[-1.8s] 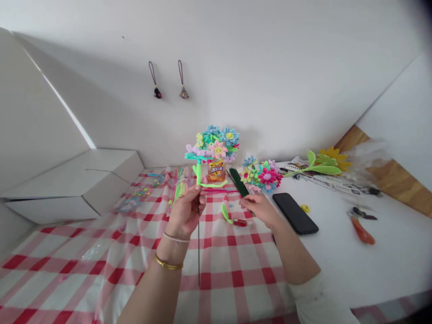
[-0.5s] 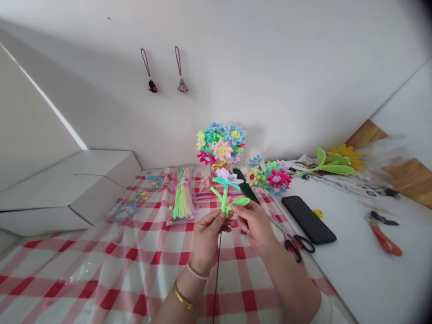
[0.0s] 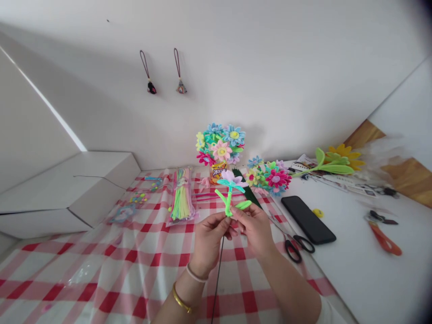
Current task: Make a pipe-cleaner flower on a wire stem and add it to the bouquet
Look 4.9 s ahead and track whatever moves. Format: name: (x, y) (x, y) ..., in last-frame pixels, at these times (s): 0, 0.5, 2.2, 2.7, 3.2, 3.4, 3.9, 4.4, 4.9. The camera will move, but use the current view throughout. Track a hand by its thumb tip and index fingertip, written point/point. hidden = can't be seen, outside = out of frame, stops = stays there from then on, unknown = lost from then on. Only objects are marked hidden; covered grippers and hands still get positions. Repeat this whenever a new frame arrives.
lilac pipe-cleaner flower on wire stem: (229, 197) (223, 196) (264, 225) (250, 233) (268, 229) (251, 214) (262, 261) (260, 220) (246, 204)
green pipe-cleaner leaf: (243, 205) (238, 213) (265, 262) (247, 242) (275, 239) (259, 223) (247, 216) (234, 208) (229, 203)
left hand: (232, 219)/(234, 218) (223, 214)/(225, 220) (241, 249)/(248, 251) (231, 243)/(232, 248) (245, 254)/(246, 263) (235, 238)/(235, 246) (240, 254)/(237, 261) (237, 242)/(244, 242) (237, 222)/(240, 226)
right hand: (234, 207)/(239, 213) (235, 214)/(237, 206) (252, 248)/(246, 246) (256, 266)/(247, 267) (257, 239)/(253, 243) (249, 245)/(245, 254) (249, 238)/(251, 247) (249, 249)/(244, 259) (254, 234)/(245, 231)

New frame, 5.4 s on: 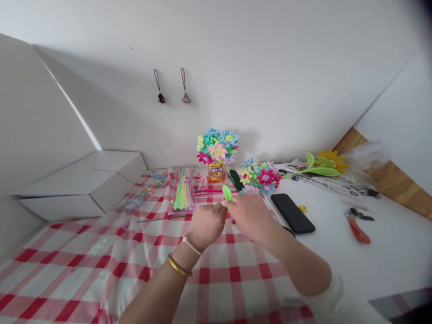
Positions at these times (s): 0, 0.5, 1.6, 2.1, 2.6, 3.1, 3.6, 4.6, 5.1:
lilac pipe-cleaner flower on wire stem: (234, 199) (262, 212) (191, 180) (188, 183) (183, 185) (188, 181) (189, 178) (197, 174) (196, 175)
green pipe-cleaner leaf: (227, 193) (251, 218) (202, 178) (200, 181) (187, 191) (201, 179) (194, 178) (200, 177) (202, 172)
left hand: (223, 212)/(222, 218) (231, 224)/(239, 224) (201, 188)/(200, 191) (198, 191)/(202, 193) (192, 195)/(196, 206) (199, 192)/(202, 193) (201, 193)/(206, 196) (208, 192)/(207, 189) (204, 193)/(204, 194)
right hand: (234, 210)/(231, 214) (237, 219)/(237, 225) (220, 208)/(218, 212) (218, 213)/(217, 219) (208, 225)/(208, 230) (215, 212)/(212, 214) (213, 216)/(209, 221) (218, 209)/(214, 214) (214, 212)/(211, 218)

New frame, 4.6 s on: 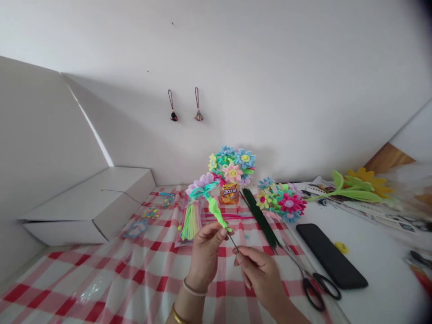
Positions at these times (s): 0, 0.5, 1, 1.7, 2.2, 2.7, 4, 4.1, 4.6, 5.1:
lilac pipe-cleaner flower on wire stem: (212, 203) (211, 206) (213, 205) (211, 209) (218, 207) (244, 211) (260, 215) (258, 215) (253, 213) (249, 212)
green pipe-cleaner leaf: (215, 208) (218, 202) (221, 210) (214, 215) (219, 212) (247, 215) (256, 215) (255, 215) (252, 215) (246, 215)
left hand: (226, 230)/(225, 226) (221, 232)/(222, 233) (222, 229)/(222, 229) (219, 231)/(222, 238) (225, 234)/(227, 240) (249, 240)/(249, 242) (250, 240)/(248, 238) (250, 240)/(248, 240) (249, 240)/(248, 247) (250, 241)/(248, 246)
right hand: (239, 253)/(234, 258) (235, 262)/(231, 269) (239, 254)/(236, 261) (233, 264)/(228, 272) (241, 258)/(236, 247) (256, 241)/(250, 236) (254, 240)/(255, 245) (254, 240)/(254, 244) (254, 244)/(251, 239) (254, 245)/(250, 235)

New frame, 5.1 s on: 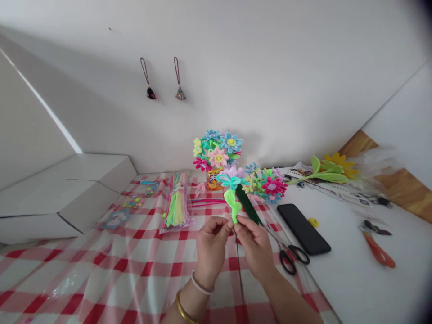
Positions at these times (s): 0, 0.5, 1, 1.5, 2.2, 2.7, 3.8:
lilac pipe-cleaner flower on wire stem: (233, 196) (222, 203) (218, 203) (224, 199) (218, 199) (233, 196) (225, 197)
green pipe-cleaner leaf: (230, 199) (240, 205) (233, 209) (242, 212) (243, 200) (257, 207) (248, 201)
left hand: (233, 223)/(232, 228) (230, 223)/(232, 230) (232, 225)/(228, 232) (230, 223)/(232, 234) (234, 216)/(236, 220) (216, 195)/(220, 201) (217, 207)/(218, 212)
right hand: (237, 227)/(233, 218) (239, 232)/(233, 223) (233, 232)/(233, 225) (243, 226)/(239, 223) (246, 218)/(238, 209) (247, 215)/(242, 204) (238, 222)/(231, 216)

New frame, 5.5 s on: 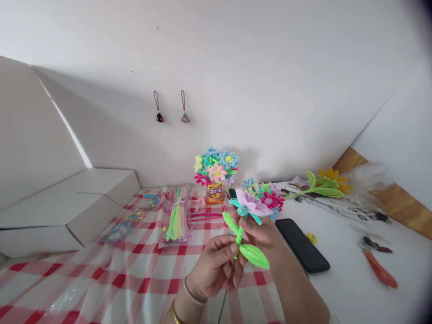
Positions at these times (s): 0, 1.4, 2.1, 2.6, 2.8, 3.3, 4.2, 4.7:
lilac pipe-cleaner flower on wire stem: (242, 227) (238, 220) (236, 224) (220, 207) (220, 207) (232, 208) (232, 198) (214, 192)
green pipe-cleaner leaf: (254, 256) (249, 243) (245, 245) (235, 224) (235, 223) (250, 210) (245, 205) (231, 199)
left hand: (237, 246)/(244, 246) (237, 236)/(244, 242) (235, 234)/(243, 234) (222, 226)/(227, 223) (220, 225)/(227, 227) (239, 230)/(242, 228) (235, 214)/(239, 217) (220, 210)/(221, 208)
right hand: (240, 219)/(236, 214) (237, 215)/(235, 215) (236, 219)/(239, 226) (250, 214)/(236, 207) (233, 229)/(229, 219) (242, 213)/(238, 209) (253, 197)/(246, 197) (238, 208)/(235, 204)

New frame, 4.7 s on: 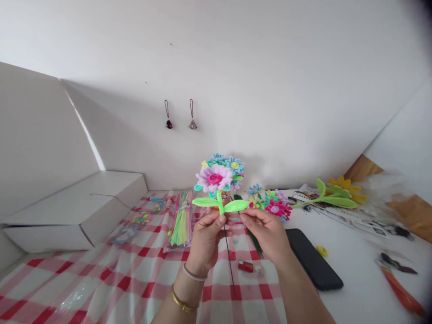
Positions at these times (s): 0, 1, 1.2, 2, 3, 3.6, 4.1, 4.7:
lilac pipe-cleaner flower on wire stem: (220, 199) (217, 216) (220, 215) (217, 235) (210, 251) (205, 253) (220, 264) (216, 266)
green pipe-cleaner leaf: (236, 206) (234, 228) (235, 226) (249, 248) (235, 248) (228, 252) hidden hidden
left hand: (225, 217)/(226, 215) (223, 239)/(226, 244) (225, 238)/(229, 243) (223, 265)/(223, 261) (196, 263)/(194, 248) (200, 254)/(194, 242) (221, 268)/(204, 239) (222, 272)/(202, 248)
right hand: (244, 215)/(241, 212) (250, 220)/(249, 213) (254, 217)/(246, 213) (230, 246)/(229, 237) (223, 241)/(219, 235) (249, 255)/(246, 246) (242, 276)/(238, 268) (241, 273)/(234, 278)

